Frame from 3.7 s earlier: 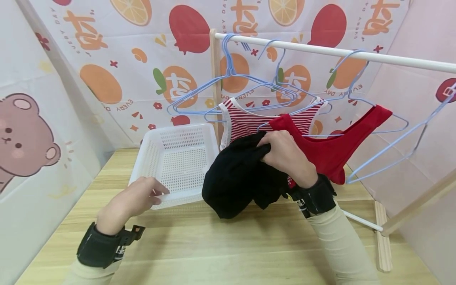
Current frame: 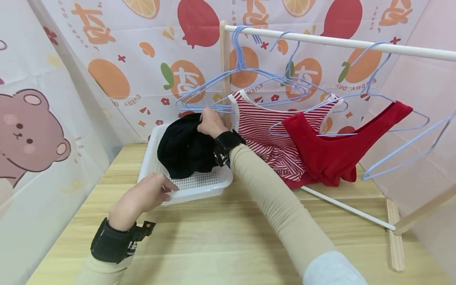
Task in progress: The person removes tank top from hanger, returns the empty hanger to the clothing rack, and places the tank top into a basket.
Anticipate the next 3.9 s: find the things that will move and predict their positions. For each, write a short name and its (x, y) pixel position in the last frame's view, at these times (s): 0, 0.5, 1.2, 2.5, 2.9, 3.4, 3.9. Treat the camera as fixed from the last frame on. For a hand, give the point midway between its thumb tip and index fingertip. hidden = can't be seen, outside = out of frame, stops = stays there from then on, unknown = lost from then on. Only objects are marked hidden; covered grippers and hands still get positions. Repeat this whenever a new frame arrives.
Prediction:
black tank top: (185, 147) (187, 149) (189, 156) stops
right hand: (188, 124) (191, 130) (187, 130) (193, 149) (214, 148) (257, 134) (282, 122)

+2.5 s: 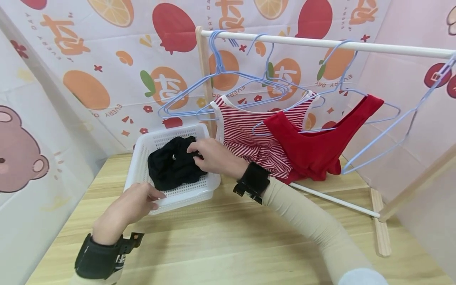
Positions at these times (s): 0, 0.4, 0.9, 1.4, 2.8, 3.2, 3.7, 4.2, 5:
red tank top: (315, 148) (315, 148) (315, 148) (315, 148) (315, 148) (307, 153) (306, 146) (305, 144) (301, 148)
blue wire hanger: (335, 108) (335, 108) (335, 108) (335, 108) (335, 108) (335, 106) (333, 95) (332, 91) (322, 102)
right hand: (178, 155) (198, 153) (239, 135) (263, 122) (319, 85) (321, 83) (323, 69) (323, 58) (309, 78)

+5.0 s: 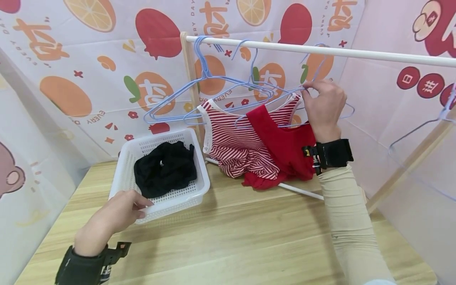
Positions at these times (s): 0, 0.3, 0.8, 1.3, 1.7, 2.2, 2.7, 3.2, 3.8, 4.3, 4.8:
red tank top: (286, 148) (281, 154) (268, 163) (256, 167) (251, 166) (249, 172) (250, 183) (253, 190) stops
blue wire hanger: (305, 105) (292, 114) (274, 128) (256, 136) (247, 137) (244, 153) (245, 171) (250, 184) stops
left hand: (133, 212) (133, 212) (132, 212) (133, 212) (133, 212) (133, 212) (133, 213) (133, 213) (133, 213) (138, 208) (188, 190)
right hand: (292, 82) (278, 93) (259, 106) (243, 114) (234, 117) (230, 136) (231, 154) (235, 167) (237, 171) stops

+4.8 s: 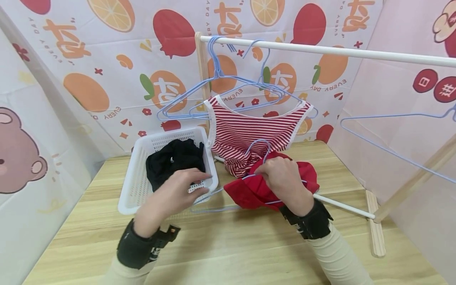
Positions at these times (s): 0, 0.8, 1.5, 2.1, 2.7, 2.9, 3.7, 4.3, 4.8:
red tank top: (262, 188) (265, 188) (264, 186) (267, 184) (267, 182) (267, 183) (270, 181) stops
blue wire hanger: (259, 186) (261, 185) (264, 183) (276, 177) (284, 174) (285, 174) (292, 171) (296, 169) (297, 169)
left hand: (198, 186) (231, 185) (226, 184) (223, 183) (222, 182) (222, 182) (220, 182) (216, 181) (213, 181)
right hand: (246, 173) (246, 173) (251, 170) (263, 164) (272, 160) (273, 160) (281, 156) (285, 156) (287, 155)

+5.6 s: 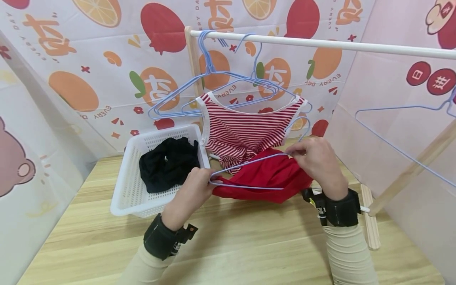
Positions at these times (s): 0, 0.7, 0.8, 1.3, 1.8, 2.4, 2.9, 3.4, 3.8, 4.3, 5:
blue wire hanger: (289, 167) (279, 171) (275, 173) (264, 177) (262, 175) (274, 159) (277, 159) (277, 160) (280, 158) (285, 158) (295, 153)
left hand: (207, 182) (212, 184) (213, 184) (215, 185) (219, 188) (220, 197) (221, 198) (219, 196) (207, 194) (172, 198) (134, 210)
right hand: (278, 152) (270, 157) (266, 159) (257, 162) (257, 158) (276, 144) (277, 144) (278, 144) (280, 143) (284, 142) (294, 137)

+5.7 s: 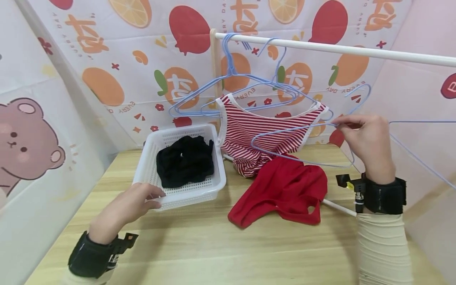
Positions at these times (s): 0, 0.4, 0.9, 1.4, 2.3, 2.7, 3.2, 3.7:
blue wire hanger: (321, 140) (331, 122) (339, 112) (345, 104) (348, 105) (348, 110) (353, 125) (374, 138)
right hand: (326, 121) (340, 102) (351, 88) (356, 75) (357, 75) (357, 82) (358, 95) (368, 93)

